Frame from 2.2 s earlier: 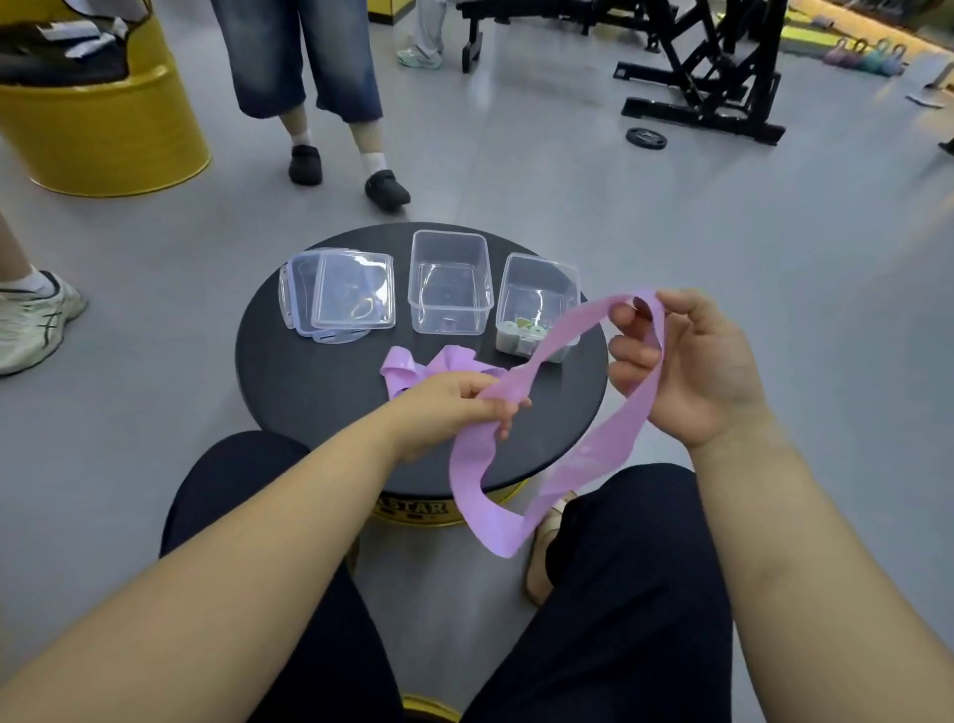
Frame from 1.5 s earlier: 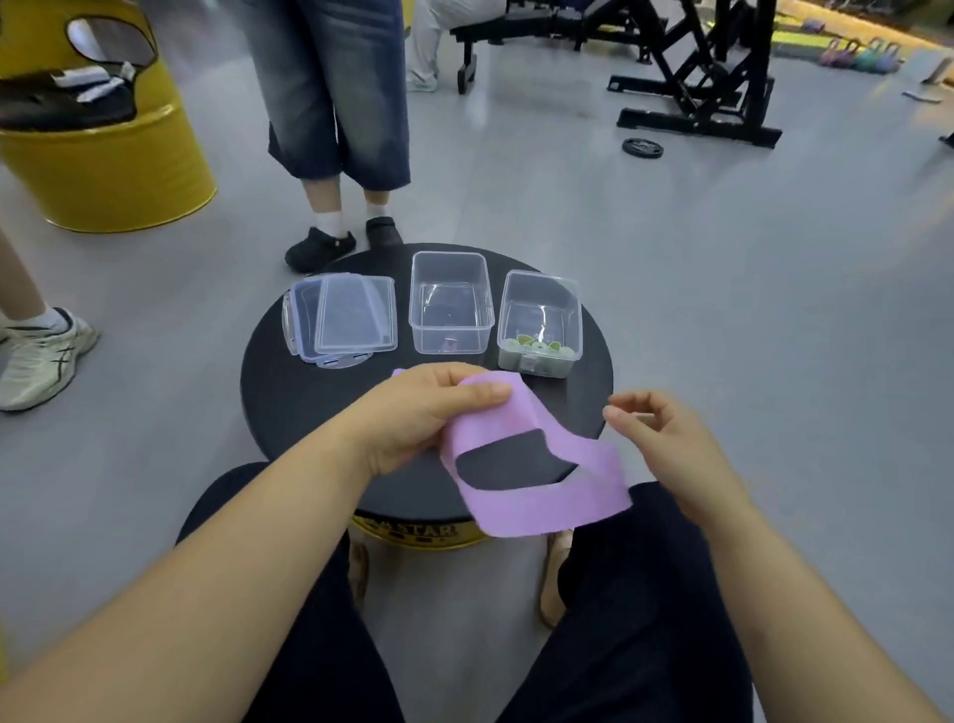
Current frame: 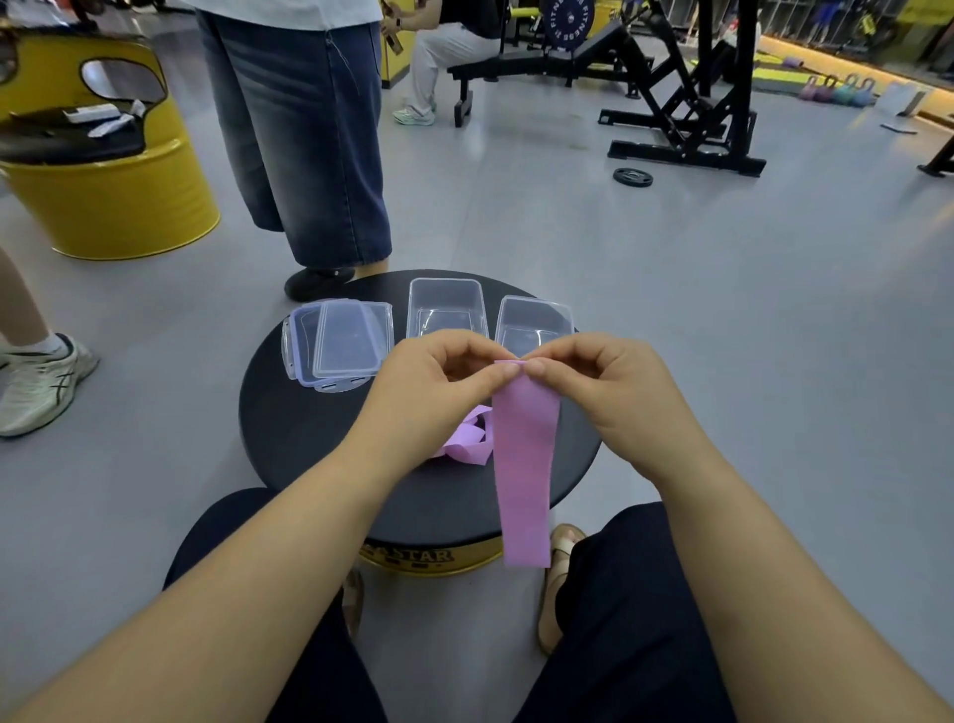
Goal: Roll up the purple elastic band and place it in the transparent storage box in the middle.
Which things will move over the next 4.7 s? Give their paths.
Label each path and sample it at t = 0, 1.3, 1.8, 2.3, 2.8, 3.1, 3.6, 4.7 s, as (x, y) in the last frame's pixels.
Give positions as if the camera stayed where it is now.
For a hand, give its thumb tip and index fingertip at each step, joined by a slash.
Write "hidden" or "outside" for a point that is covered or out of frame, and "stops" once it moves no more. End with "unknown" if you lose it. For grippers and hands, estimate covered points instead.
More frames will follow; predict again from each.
purple elastic band: (526, 455) (503, 459) (532, 436) (501, 462) (516, 457) (516, 457) (515, 456) (504, 456)
left hand: (515, 366)/(520, 363) (517, 364)/(524, 367) (514, 363)/(539, 351) (537, 378)/(539, 371) (537, 374)/(548, 366) (533, 379)/(545, 371) (526, 388)/(537, 373) (524, 387)/(529, 377)
right hand: (523, 360)/(516, 364) (538, 361)/(532, 362) (560, 365)/(543, 351) (549, 380)/(543, 373) (541, 377)/(527, 373) (537, 378)/(527, 378) (538, 390)/(531, 378) (527, 393)/(526, 379)

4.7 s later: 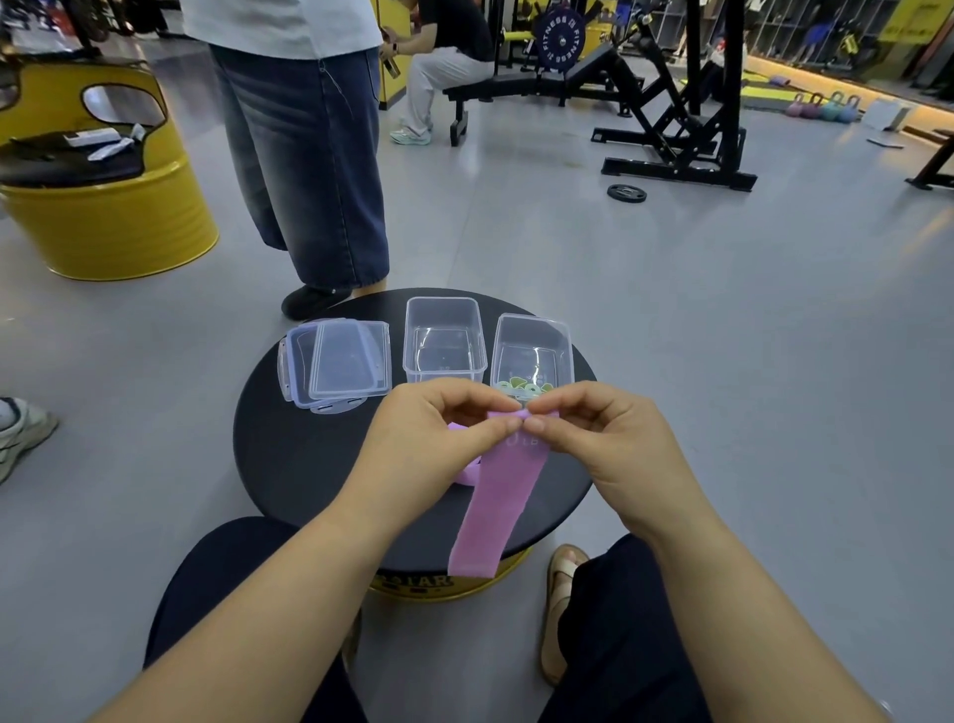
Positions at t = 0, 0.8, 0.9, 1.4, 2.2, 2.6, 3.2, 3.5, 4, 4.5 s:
purple elastic band: (502, 489) (500, 493) (500, 490) (508, 488) (497, 489) (504, 480) (489, 515) (487, 532) (464, 506) (473, 479)
left hand: (522, 417)/(527, 407) (516, 423)/(517, 414) (513, 422)/(515, 410) (509, 430)/(514, 416) (507, 430)/(509, 417) (512, 424)/(506, 400) (508, 469)/(529, 468) (521, 483)/(536, 488) (524, 465)/(524, 476) (509, 427)/(521, 436)
right hand: (525, 424)/(524, 410) (517, 435)/(522, 417) (516, 429)/(518, 413) (517, 433)/(523, 417) (514, 440)/(519, 422) (524, 423)/(519, 414) (512, 526)/(461, 432) (517, 543)/(473, 458) (514, 519)/(473, 427) (504, 474)/(491, 395)

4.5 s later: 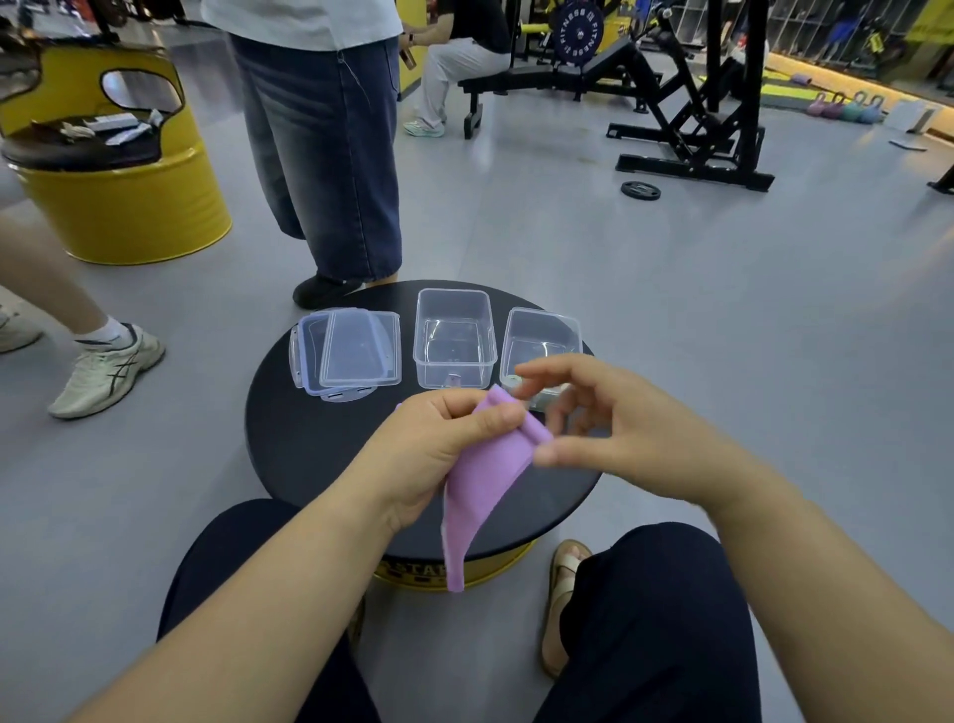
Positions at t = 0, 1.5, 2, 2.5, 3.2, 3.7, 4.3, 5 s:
purple elastic band: (486, 465) (501, 467) (508, 464) (499, 467) (487, 504) (520, 486) (500, 502) (490, 499)
left hand: (523, 416)/(534, 425) (510, 409)/(512, 393) (507, 424)/(511, 395) (511, 420)/(510, 400) (511, 459)/(536, 477) (520, 479)/(518, 496) (543, 467)/(543, 499) (555, 420)/(555, 455)
right hand: (517, 461)/(506, 383) (525, 417)/(531, 396) (526, 417)/(529, 400) (532, 417)/(527, 406) (516, 524)/(472, 428) (559, 500)/(504, 406) (574, 504)/(521, 410) (562, 490)/(526, 414)

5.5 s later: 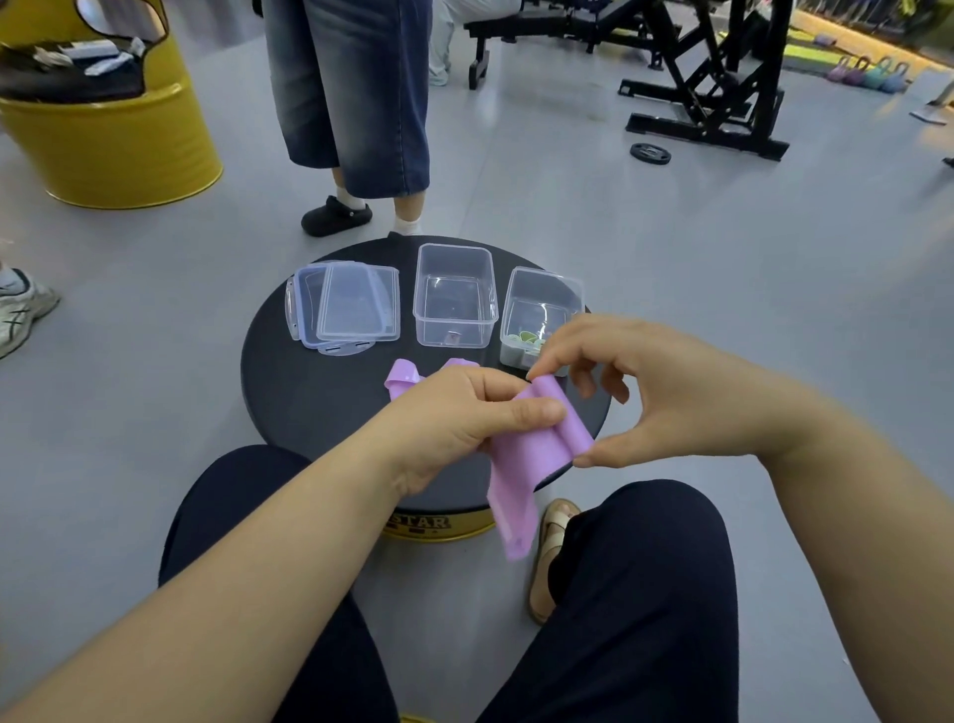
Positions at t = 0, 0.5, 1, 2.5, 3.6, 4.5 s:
purple elastic band: (532, 447) (525, 447) (543, 454) (528, 391) (524, 418) (511, 440)
left hand: (579, 416)/(568, 429) (578, 425)/(575, 427) (567, 415)/(582, 429) (536, 374)/(552, 355) (532, 383)/(532, 368) (519, 404)/(522, 379)
right hand: (571, 459)/(530, 391) (569, 477)/(522, 370) (612, 481)/(544, 379) (543, 356)/(536, 358) (539, 391)/(534, 373) (526, 402)/(523, 377)

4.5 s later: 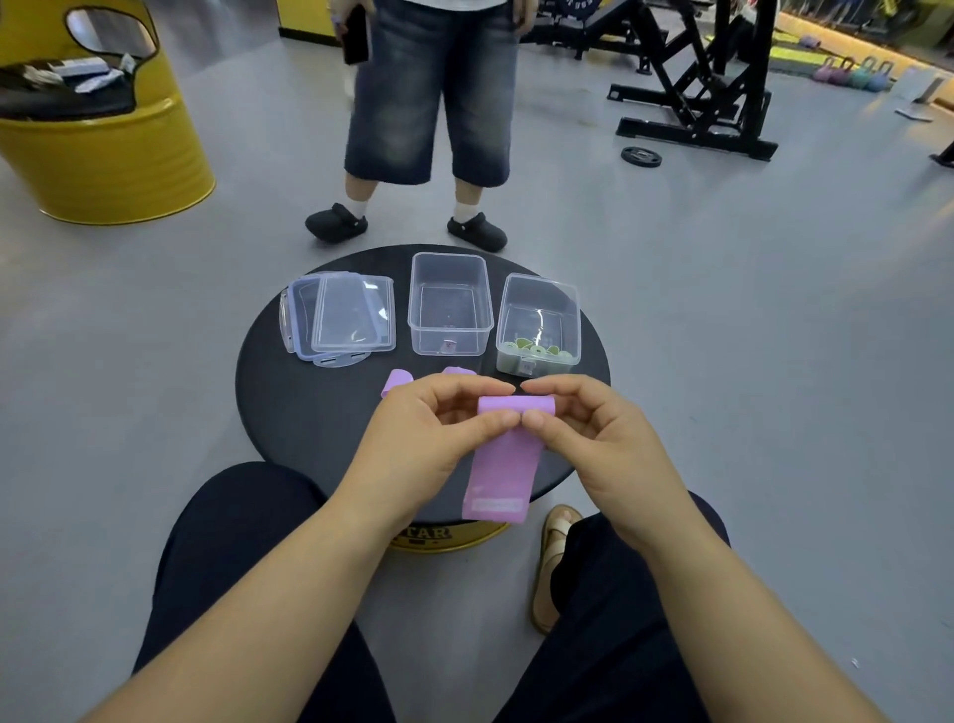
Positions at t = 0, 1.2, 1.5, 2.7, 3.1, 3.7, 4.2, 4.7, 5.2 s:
purple elastic band: (507, 453) (497, 506) (489, 499) (514, 495) (502, 453) (475, 305) (474, 307) (464, 314) (463, 315)
left hand: (515, 416)/(517, 391) (531, 469)/(538, 466) (516, 486)/(535, 484) (538, 460)/(540, 475) (524, 417)/(521, 433) (484, 287)/(491, 291) (470, 297)/(475, 287) (460, 304)/(464, 292) (463, 300)/(464, 300)
right hand: (521, 414)/(518, 388) (527, 526)/(465, 430) (526, 522)/(474, 431) (544, 520)/(489, 446) (530, 474)/(488, 401) (500, 261)/(493, 254) (478, 285)/(475, 289) (470, 289)/(467, 297) (469, 304)/(467, 296)

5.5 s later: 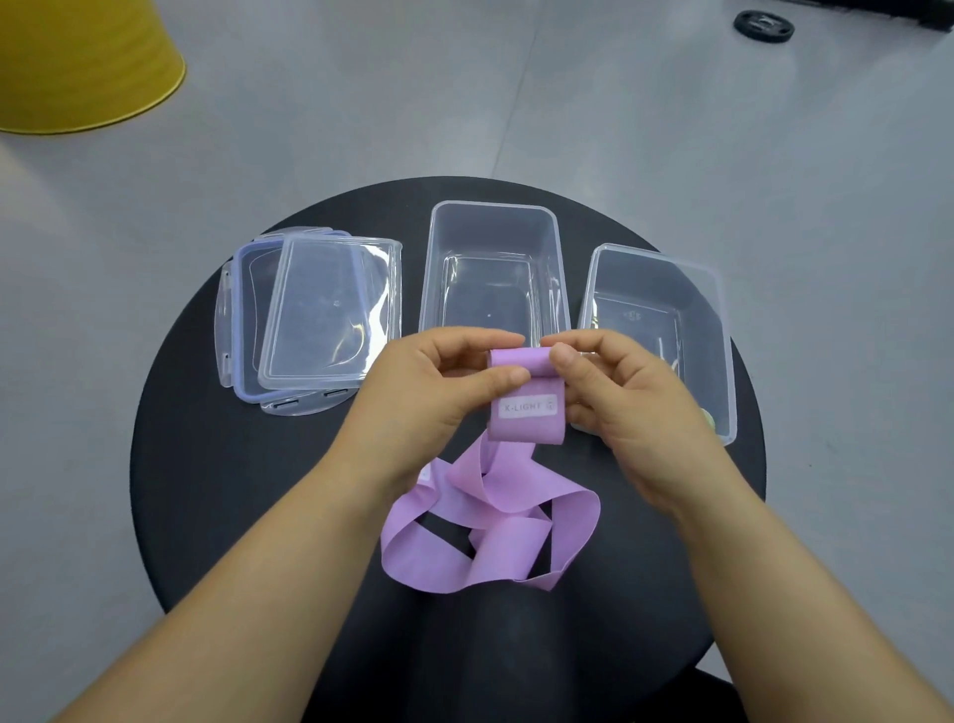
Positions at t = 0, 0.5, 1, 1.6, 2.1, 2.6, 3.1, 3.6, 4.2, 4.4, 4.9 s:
purple elastic band: (528, 394) (530, 389) (533, 383) (531, 375) (529, 376) (527, 374) (509, 364) (490, 319) (457, 353) (454, 355) hidden
left hand: (522, 376)/(525, 341) (526, 373)/(525, 353) (522, 380)/(521, 348) (527, 388)/(524, 352) (530, 386)/(529, 368) (523, 391)/(521, 353) (506, 377)/(495, 338) (428, 351)/(428, 328) (443, 355)/(433, 333) (443, 355)/(423, 316) (444, 354)/(422, 317)
right hand: (547, 349)/(537, 347) (542, 373)/(542, 350) (543, 369)/(537, 352) (542, 367)/(536, 360) (535, 390)/(535, 351) (535, 381)/(542, 356) (525, 366)/(533, 340) (495, 323)/(495, 301) (452, 357)/(444, 348) (447, 361)/(441, 353) (442, 361)/(439, 356)

